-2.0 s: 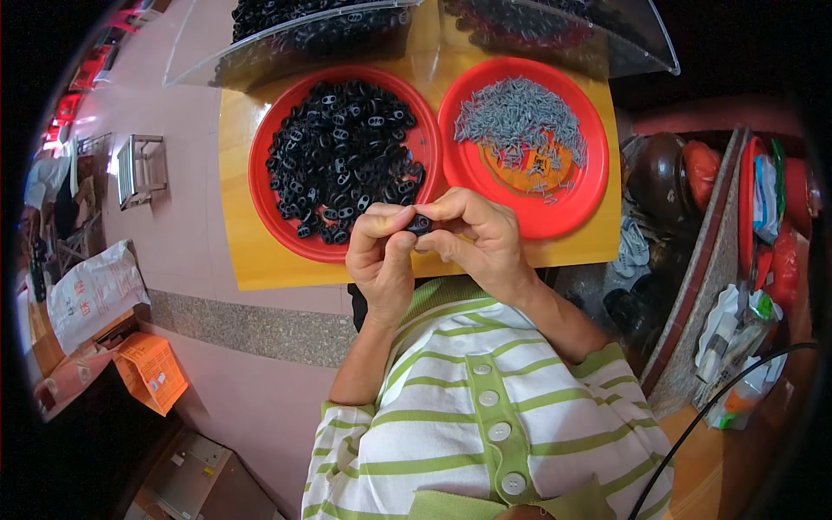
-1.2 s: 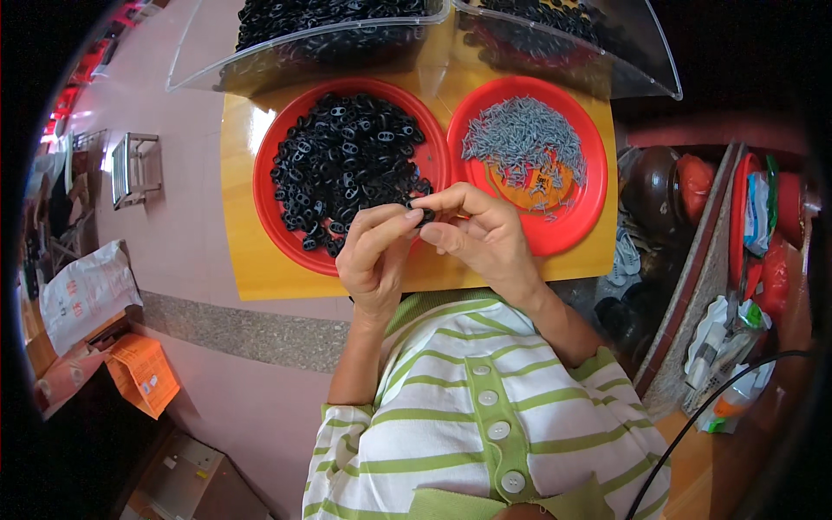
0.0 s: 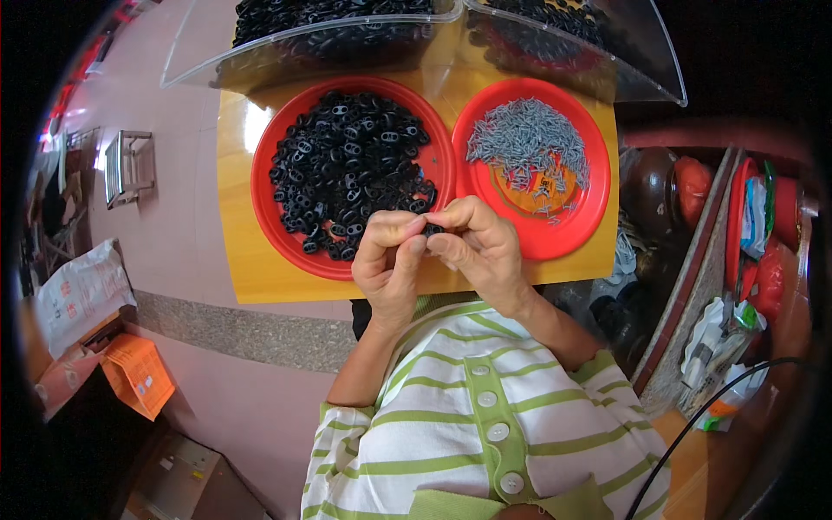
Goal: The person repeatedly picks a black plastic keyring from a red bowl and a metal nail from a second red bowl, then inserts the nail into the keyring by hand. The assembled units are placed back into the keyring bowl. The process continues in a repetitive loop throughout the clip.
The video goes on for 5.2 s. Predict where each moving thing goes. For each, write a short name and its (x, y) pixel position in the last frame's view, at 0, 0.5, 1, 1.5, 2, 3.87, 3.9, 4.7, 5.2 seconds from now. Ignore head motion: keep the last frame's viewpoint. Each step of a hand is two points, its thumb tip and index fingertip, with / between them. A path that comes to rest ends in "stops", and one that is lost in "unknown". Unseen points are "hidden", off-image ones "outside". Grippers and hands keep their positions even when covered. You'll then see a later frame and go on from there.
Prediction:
left hand: (421, 242)/(417, 227) (396, 199)/(393, 176) (418, 191)/(420, 173) (419, 194)/(422, 183) (412, 220)/(412, 213) (415, 223)/(414, 213) (415, 222)/(415, 213) (413, 218)/(411, 204) (406, 219)/(405, 207)
right hand: (433, 243)/(431, 224) (569, 102)/(572, 82) (607, 99)/(610, 89) (479, 164)/(486, 142) (523, 164)/(534, 143) (523, 166)/(525, 156) (526, 164)/(526, 153) (540, 164)/(538, 158) (541, 188)/(537, 184)

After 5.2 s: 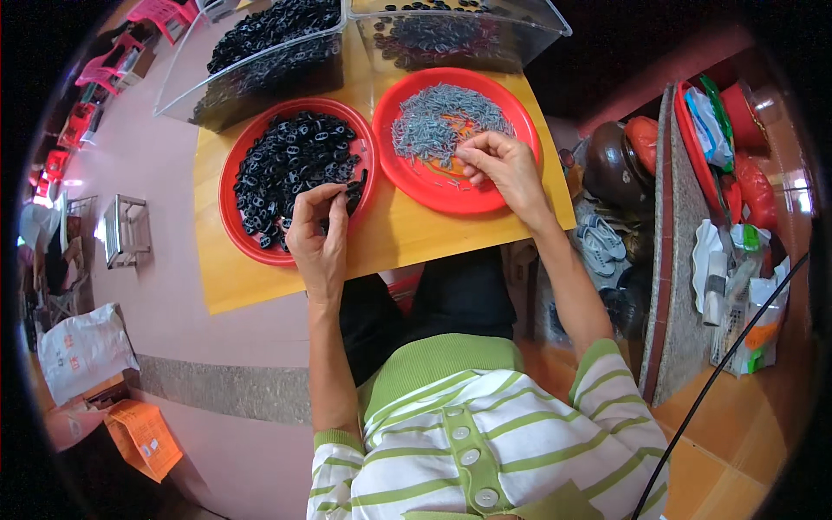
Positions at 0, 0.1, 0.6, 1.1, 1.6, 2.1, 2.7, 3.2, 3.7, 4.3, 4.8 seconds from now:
black oval plastic keyring piece: (348, 191) (351, 190) (368, 199) (385, 209) (404, 219) (375, 233) (375, 228) (407, 216) (395, 237) (377, 240) (365, 246)
small grey metal nail: (456, 155) (456, 154) (443, 169) (429, 186) (414, 206) (390, 213) (381, 219) (416, 208) (403, 231) (382, 239) (367, 246)
left hand: (341, 197)/(338, 185) (342, 198)/(339, 185) (410, 205)/(416, 204) (407, 201)/(414, 198) (394, 220)/(400, 209) (369, 236)/(378, 216) (365, 233)/(378, 224) (396, 218)/(406, 216) (386, 240)/(394, 239) (371, 243)/(380, 239) (361, 250)/(369, 245)
right hand: (464, 150)/(461, 149) (464, 153)/(460, 153) (424, 195)/(426, 196) (426, 199)/(424, 192) (426, 209)/(424, 202) (401, 213)/(397, 207) (391, 220)/(387, 212) (425, 208)/(421, 203) (414, 229)/(407, 225) (392, 236)/(387, 226) (375, 240)/(370, 239)

